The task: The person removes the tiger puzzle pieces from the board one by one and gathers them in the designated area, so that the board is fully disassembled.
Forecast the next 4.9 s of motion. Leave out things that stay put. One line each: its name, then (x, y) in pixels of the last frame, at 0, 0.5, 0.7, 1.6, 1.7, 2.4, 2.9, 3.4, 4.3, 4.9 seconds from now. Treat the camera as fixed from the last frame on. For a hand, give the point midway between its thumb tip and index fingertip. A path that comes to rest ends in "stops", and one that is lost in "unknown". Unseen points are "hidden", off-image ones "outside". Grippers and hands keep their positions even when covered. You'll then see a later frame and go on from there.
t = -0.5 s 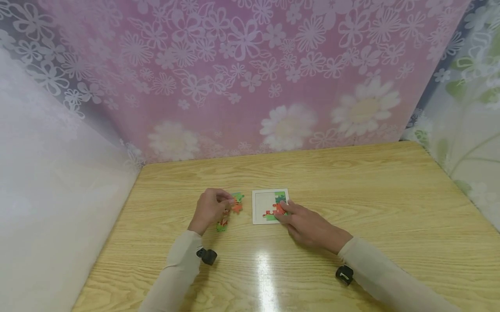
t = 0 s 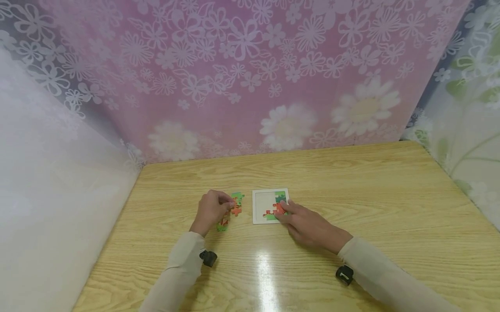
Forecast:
orange and light green edge puzzle piece: (270, 215) (270, 215) (270, 215) (272, 216) (273, 216) (272, 216) (273, 215) (273, 215) (271, 215) (246, 213)
left hand: (239, 204) (241, 205) (242, 204) (275, 213) (275, 214) (275, 214) (275, 214) (275, 214) (272, 210) (247, 208)

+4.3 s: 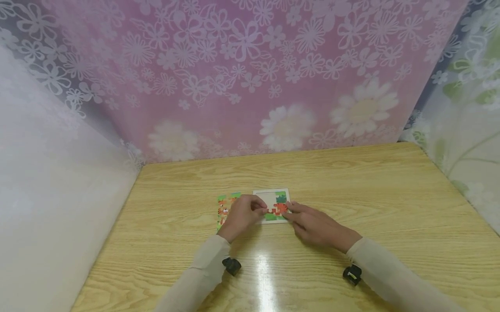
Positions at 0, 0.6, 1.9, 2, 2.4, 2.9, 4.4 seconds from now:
orange and light green edge puzzle piece: (270, 215) (245, 212) (237, 223) stops
left hand: (272, 210) (247, 208) (240, 218) (240, 219) (243, 216) (266, 204) (289, 199)

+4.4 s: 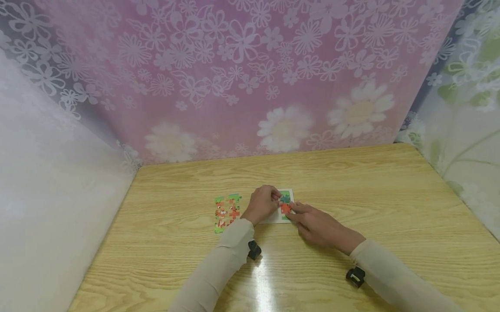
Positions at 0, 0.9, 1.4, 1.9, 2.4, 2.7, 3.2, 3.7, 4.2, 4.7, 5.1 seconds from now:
green and teal corner puzzle piece: (284, 196) (274, 194) (251, 194) (248, 197) stops
left hand: (287, 200) (277, 195) (255, 196) (252, 198) (252, 199) (253, 198) (274, 204) (284, 205) stops

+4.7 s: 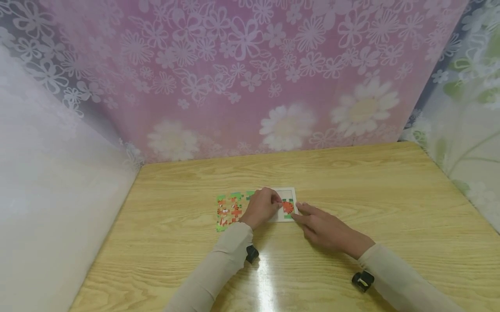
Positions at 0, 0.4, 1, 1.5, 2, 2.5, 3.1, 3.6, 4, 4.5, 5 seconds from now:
orange and dark green puzzle piece: (287, 205) (288, 204) (287, 203) (277, 198) (255, 196) (250, 204) stops
left hand: (287, 204) (287, 204) (287, 203) (277, 198) (256, 197) (251, 202) (251, 206) (252, 206) (251, 206) (256, 205) (284, 210)

